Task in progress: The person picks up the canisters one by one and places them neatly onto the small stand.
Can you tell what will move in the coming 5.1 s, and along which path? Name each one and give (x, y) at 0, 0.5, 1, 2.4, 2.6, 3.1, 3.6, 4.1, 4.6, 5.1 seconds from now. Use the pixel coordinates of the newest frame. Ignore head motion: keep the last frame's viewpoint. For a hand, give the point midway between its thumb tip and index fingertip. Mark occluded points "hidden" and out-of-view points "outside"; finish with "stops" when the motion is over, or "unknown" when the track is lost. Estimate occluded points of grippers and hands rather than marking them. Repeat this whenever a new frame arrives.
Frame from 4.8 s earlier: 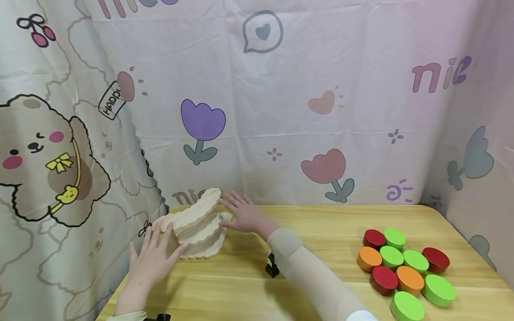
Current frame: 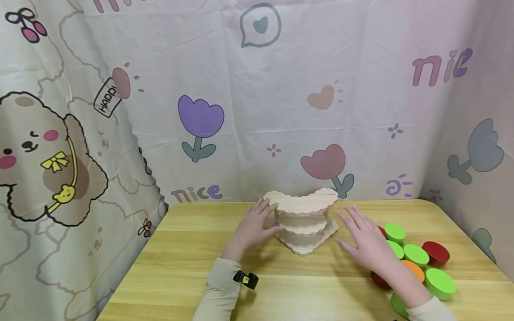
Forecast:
green round canister: (398, 305) (398, 305) (398, 305) (397, 299) (390, 296) (374, 286) (353, 264) (332, 239) (315, 214) (296, 199)
right hand: (334, 228) (360, 256) (386, 296) (381, 298) (375, 296) (359, 289) (340, 268) (321, 242) (305, 216) (288, 199)

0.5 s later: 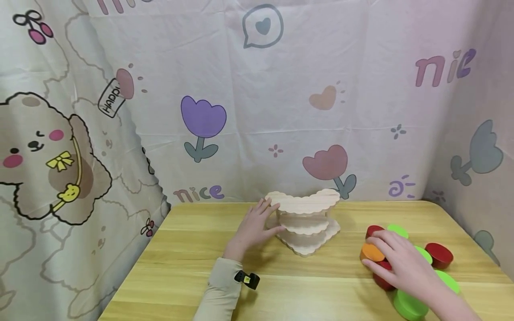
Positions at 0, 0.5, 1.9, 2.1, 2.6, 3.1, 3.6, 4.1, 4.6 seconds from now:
green round canister: (410, 305) (410, 305) (398, 300) (392, 296) (375, 287) (355, 264) (333, 239) (316, 214) (298, 199)
right hand: (362, 257) (388, 297) (383, 300) (377, 297) (360, 290) (342, 269) (323, 243) (307, 216) (290, 199)

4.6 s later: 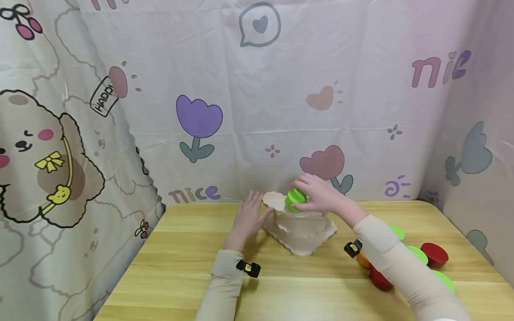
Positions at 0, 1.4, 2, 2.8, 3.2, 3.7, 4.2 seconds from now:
green round canister: (296, 200) (273, 190) stops
right hand: (287, 200) (262, 190) (266, 188) (294, 213) (313, 232) (334, 252) (356, 265)

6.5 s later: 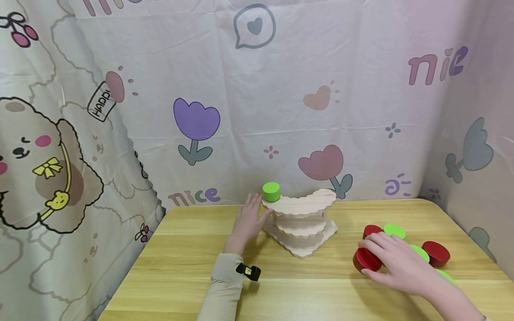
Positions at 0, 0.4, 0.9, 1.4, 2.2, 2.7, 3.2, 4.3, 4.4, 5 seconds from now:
red round canister: (367, 260) (349, 248) (327, 232) (307, 214) (292, 196) stops
right hand: (357, 262) (340, 249) (319, 233) (299, 215) (284, 197) (280, 195) (280, 195) (304, 210) (308, 212) (333, 228)

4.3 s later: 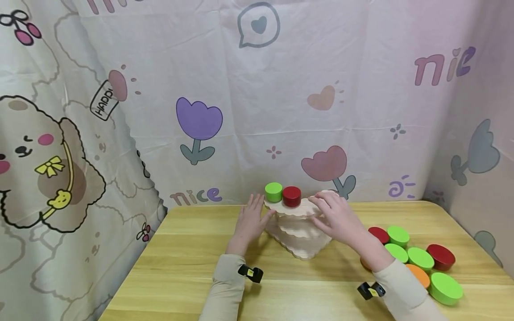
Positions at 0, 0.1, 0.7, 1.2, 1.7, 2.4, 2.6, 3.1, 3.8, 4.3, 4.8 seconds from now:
orange round canister: (365, 264) (365, 264) (365, 264) (365, 264) (373, 259) (372, 258) (371, 255) (364, 246) (345, 227) (330, 211) (319, 198)
right hand: (307, 211) (311, 214) (337, 230) (355, 246) (362, 254) (362, 258) (361, 256) (354, 246) (336, 227) (323, 212) (311, 198)

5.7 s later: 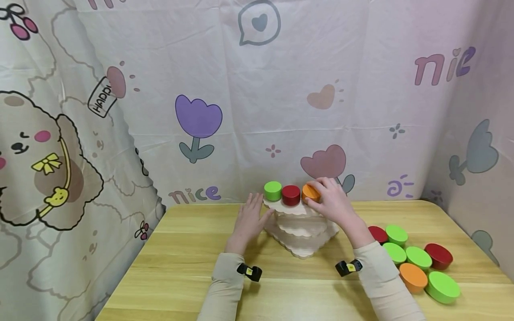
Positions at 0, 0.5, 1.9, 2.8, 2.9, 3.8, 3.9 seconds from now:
right hand: (303, 193) (301, 195) (325, 203) (367, 233) (369, 236) (393, 274) (393, 275)

